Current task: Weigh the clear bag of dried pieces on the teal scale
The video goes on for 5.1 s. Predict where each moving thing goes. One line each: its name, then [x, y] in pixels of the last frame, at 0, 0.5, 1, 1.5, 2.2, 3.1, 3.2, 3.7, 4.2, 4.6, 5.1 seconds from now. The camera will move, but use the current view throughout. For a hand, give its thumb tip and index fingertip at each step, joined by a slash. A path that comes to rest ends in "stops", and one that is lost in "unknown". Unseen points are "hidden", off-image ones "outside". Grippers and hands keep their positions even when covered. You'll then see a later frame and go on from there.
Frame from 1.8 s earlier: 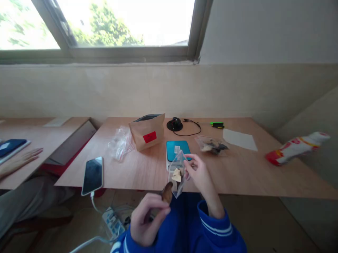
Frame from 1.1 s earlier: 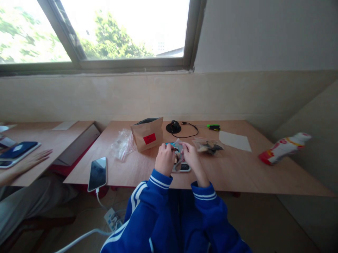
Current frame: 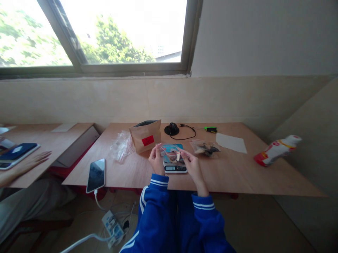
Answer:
clear zip bag of dried pieces: [173, 157] [178, 157] [178, 163] [175, 157] [173, 160] [173, 160] [172, 161] [172, 165] [172, 167] [168, 166] [164, 168]
left hand: [158, 146]/[161, 144] [165, 148]/[168, 149] [154, 147]/[160, 151] [156, 149]/[157, 151] [154, 149]/[155, 152] [163, 151]/[163, 153] [165, 152]/[165, 153] [167, 152]/[166, 152] [168, 152]/[167, 153] [165, 153]/[163, 155] [158, 153]/[157, 154]
right hand: [181, 153]/[178, 148] [191, 150]/[185, 152] [195, 151]/[192, 150] [196, 149]/[192, 150] [186, 153]/[185, 154] [182, 152]/[180, 153] [175, 154]/[175, 148] [174, 152]/[172, 155] [174, 150]/[172, 155] [167, 150]/[166, 154] [168, 154]/[167, 157]

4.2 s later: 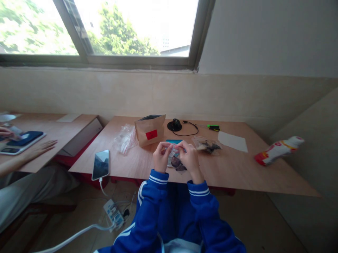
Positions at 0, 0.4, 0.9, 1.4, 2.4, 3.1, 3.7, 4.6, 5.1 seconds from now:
clear zip bag of dried pieces: [177, 159] [174, 158] [170, 159] [173, 159] [179, 161] [208, 143] stops
brown paper pouch with red label: [151, 131] [151, 131] [151, 131] [151, 131] [151, 131] [151, 131] [151, 131] [149, 141] [152, 143]
left hand: [172, 146]/[171, 147] [169, 147]/[167, 149] [163, 146]/[162, 147] [162, 147]/[163, 150] [159, 147]/[164, 149] [155, 153]/[156, 153] [155, 132]/[152, 122] [156, 152]/[159, 153] [158, 152]/[159, 152]
right hand: [178, 145]/[175, 149] [171, 144]/[170, 148] [172, 148]/[170, 151] [178, 150]/[177, 153] [189, 156]/[187, 159] [212, 136]/[214, 130] [180, 122]/[176, 119] [160, 137]/[154, 139] [146, 142]/[146, 138]

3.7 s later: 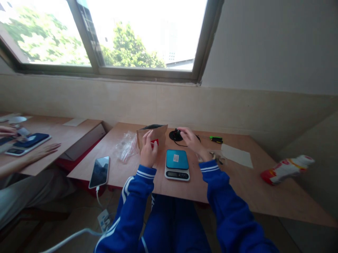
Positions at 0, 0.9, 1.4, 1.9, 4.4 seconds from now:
brown paper pouch with red label: [153, 138] [149, 151] [152, 153] [148, 154] [156, 140]
left hand: [156, 143]/[154, 133] [156, 163]/[159, 164] [157, 164]/[159, 163] [156, 160]/[152, 152] [152, 139]/[155, 137]
right hand: [181, 133]/[177, 130] [161, 148]/[154, 149] [146, 151]/[147, 148] unknown

